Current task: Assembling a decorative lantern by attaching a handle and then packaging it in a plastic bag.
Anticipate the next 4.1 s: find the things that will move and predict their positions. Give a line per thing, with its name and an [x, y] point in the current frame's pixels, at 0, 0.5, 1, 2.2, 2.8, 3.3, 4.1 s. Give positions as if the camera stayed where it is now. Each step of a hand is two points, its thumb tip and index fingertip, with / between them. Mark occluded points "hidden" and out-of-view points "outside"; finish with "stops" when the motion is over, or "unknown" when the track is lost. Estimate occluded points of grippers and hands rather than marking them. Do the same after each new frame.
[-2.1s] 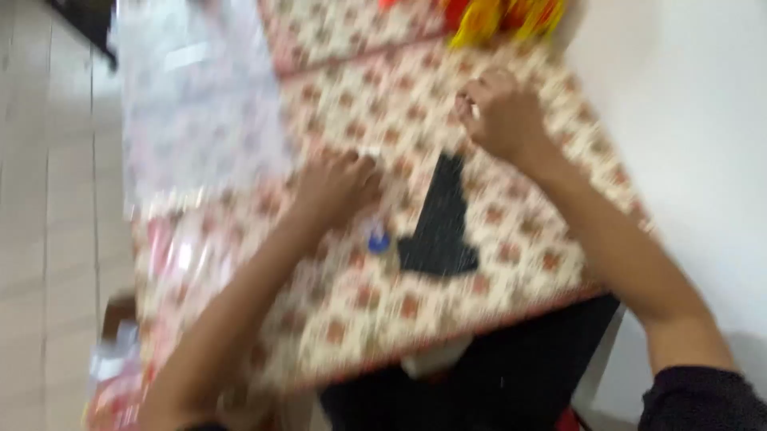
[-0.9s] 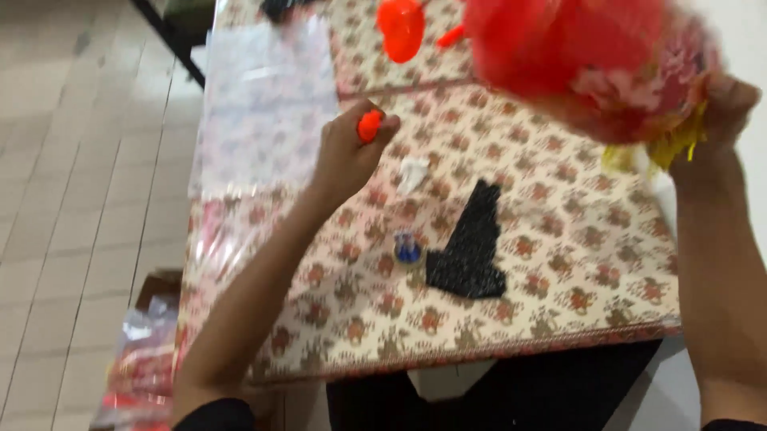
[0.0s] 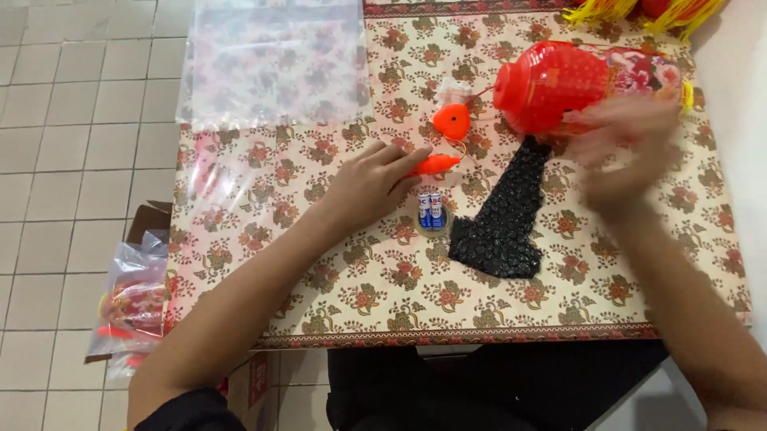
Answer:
orange handle cap: [445, 163] [447, 166] [457, 157] [459, 155] [454, 157] [446, 161] [440, 172]
left hand: [418, 173]/[432, 153] [428, 187]/[428, 169] [426, 191]/[422, 168] [422, 173]/[426, 156] [421, 174]/[418, 162] [430, 179]/[414, 173] [422, 177]/[428, 176]
right hand: [614, 114]/[589, 125] [433, 185]/[446, 165] [434, 178]/[447, 157] [442, 177]/[446, 155] [437, 179]/[440, 160] [438, 175]/[442, 167] [436, 174]/[440, 178]

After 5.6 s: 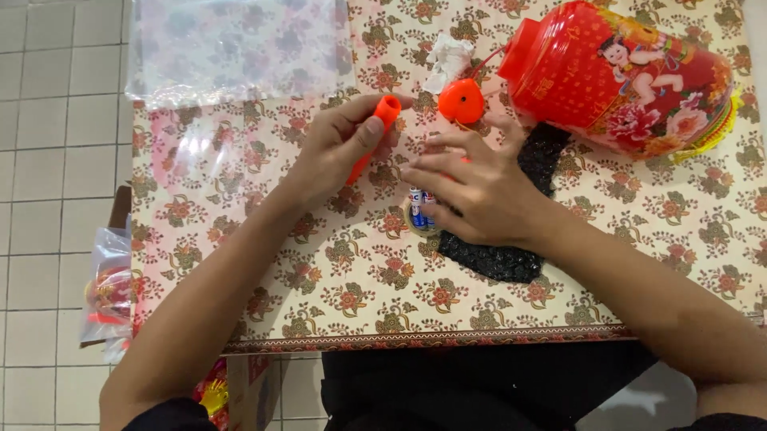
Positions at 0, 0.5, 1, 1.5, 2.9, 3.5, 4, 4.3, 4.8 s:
orange handle tube: [374, 134] [397, 161] [405, 173] [408, 170] [410, 168] [424, 166] [418, 165] stops
blue and white battery: [416, 208] [446, 171] [439, 172] hidden hidden hidden hidden hidden hidden
blue and white battery: [428, 208] [460, 190] [463, 182] [467, 174] [444, 163] hidden hidden hidden hidden
left hand: [384, 125]/[411, 105] [419, 175]/[438, 147] [419, 188]/[440, 151] [423, 185]/[438, 155] [429, 177]/[432, 159] [431, 178]/[434, 154] [428, 183]/[432, 147] [422, 164]/[416, 147] [430, 174]/[420, 151]
right hand: [415, 207]/[407, 177] [456, 184]/[472, 174] [436, 184]/[443, 159] [458, 192]/[494, 186] [450, 163]/[452, 148] [443, 172]/[451, 149] stops

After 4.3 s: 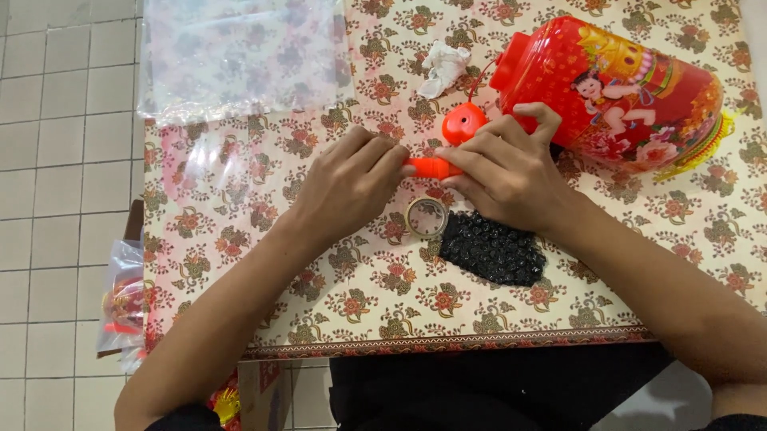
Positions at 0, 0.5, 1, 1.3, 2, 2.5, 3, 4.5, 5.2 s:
left hand: [416, 170]/[410, 154] [424, 180]/[414, 158] [421, 181]/[415, 149] [411, 171]/[404, 150] [413, 176]/[412, 163] [410, 174]/[395, 165] [411, 178]/[399, 170] [420, 185]/[404, 172] [422, 185]/[405, 163]

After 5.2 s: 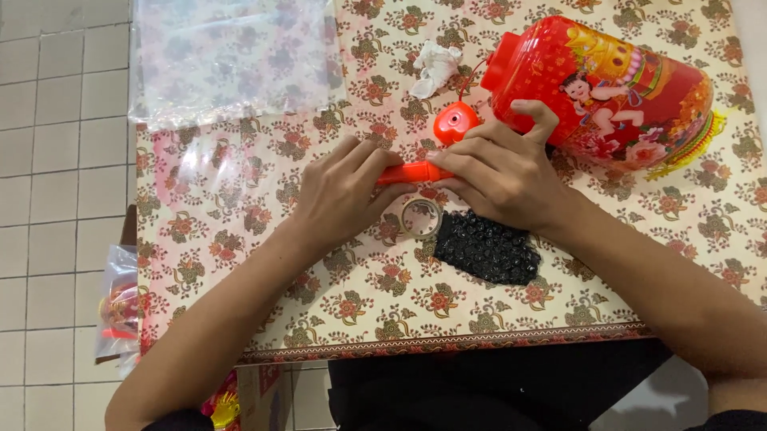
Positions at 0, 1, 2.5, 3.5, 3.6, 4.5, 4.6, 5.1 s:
red decorated lantern: [602, 93] [602, 93] [611, 85] [585, 23] [618, 21] [616, 64] stops
orange handle tube: [400, 175] [405, 179] [391, 148] [384, 154] [383, 156] [405, 183] [407, 183] [411, 188]
orange handle cap: [440, 171] [437, 177] [413, 113] [422, 130] [423, 135] [442, 183] [434, 183] [435, 189]
orange heart-shaped piece: [455, 123] [455, 123] outside [441, 51] [444, 80] [454, 141] stops
left hand: [416, 185]/[398, 164] [412, 194]/[402, 177] [386, 163]/[405, 148] [396, 158]/[397, 141] [400, 160]/[391, 147] [421, 187]/[418, 172] [421, 195]/[420, 172] [414, 200]/[413, 177]
right hand: [432, 176]/[436, 157] [431, 183]/[435, 162] [682, 74]/outside [520, 97]/outside [520, 90]/outside [440, 198]/[431, 159] [425, 195]/[433, 167] [431, 190]/[437, 171]

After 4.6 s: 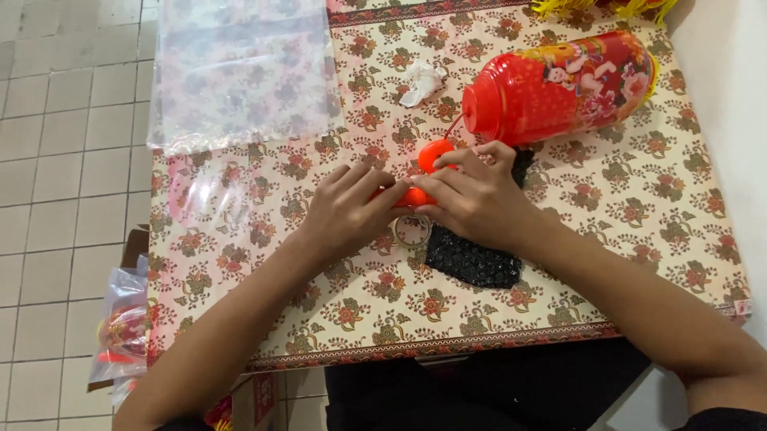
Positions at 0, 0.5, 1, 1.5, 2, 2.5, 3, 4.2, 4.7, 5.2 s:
orange handle tube: [399, 198] [403, 201] [407, 199] [404, 199] [400, 205] [407, 201] [407, 197] [410, 202] [409, 203] [396, 216]
left hand: [412, 208]/[410, 187] [406, 212]/[404, 192] [408, 212]/[406, 197] [416, 211]/[411, 188] [411, 223]/[410, 195] [411, 217]/[411, 196] [412, 211]/[409, 189] [413, 211]/[409, 199] [413, 212]/[415, 199] [419, 255]/[418, 202]
right hand: [416, 207]/[422, 183] [421, 202]/[426, 185] [421, 204]/[424, 187] [423, 202]/[426, 182] [423, 205]/[425, 189] [423, 205]/[426, 187] [419, 203]/[423, 183] [428, 200]/[429, 196] [426, 191]/[433, 205] [428, 198]/[436, 215]

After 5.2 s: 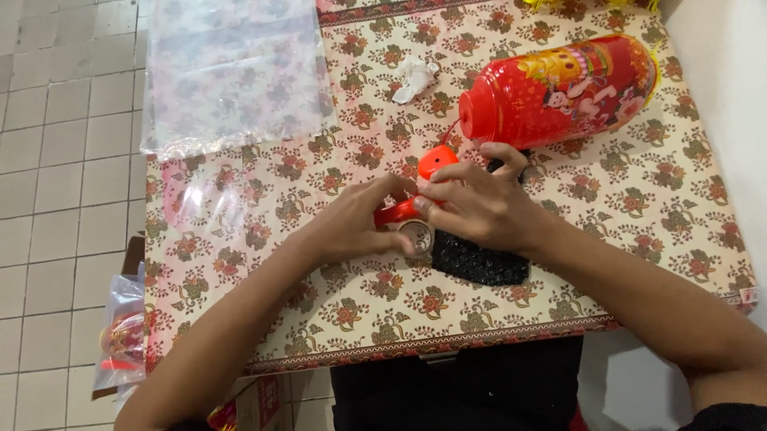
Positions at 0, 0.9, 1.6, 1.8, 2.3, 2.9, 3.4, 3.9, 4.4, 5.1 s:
orange handle tube: [393, 214] [393, 198] [379, 179] [380, 181] [363, 193] [362, 162] [370, 161] [390, 179] [401, 194] [397, 195]
orange handle cap: [423, 205] [438, 193] [459, 199] [450, 210] [453, 206] [448, 206] [445, 199] [442, 192] [427, 192] [425, 192]
blue and white battery: hidden hidden hidden hidden hidden [440, 215] [423, 236] stops
blue and white battery: hidden [422, 194] [420, 236] [416, 233] stops
left hand: [418, 252]/[416, 199] [412, 207]/[406, 188] [391, 179]/[392, 170] [396, 182]/[393, 172] [406, 188]/[421, 201] [356, 160]/[360, 147] [377, 166]/[380, 154] [405, 187]/[397, 172] [410, 204]/[410, 182] [413, 205]/[400, 185]
right hand: [424, 194]/[434, 211] [427, 194]/[419, 169] [428, 244]/[433, 233] [423, 248]/[425, 239] [415, 221]/[421, 208] [447, 222]/[463, 212] [422, 259]/[443, 231] [445, 202]/[442, 184] [434, 201]/[427, 184] [424, 196]/[432, 188]

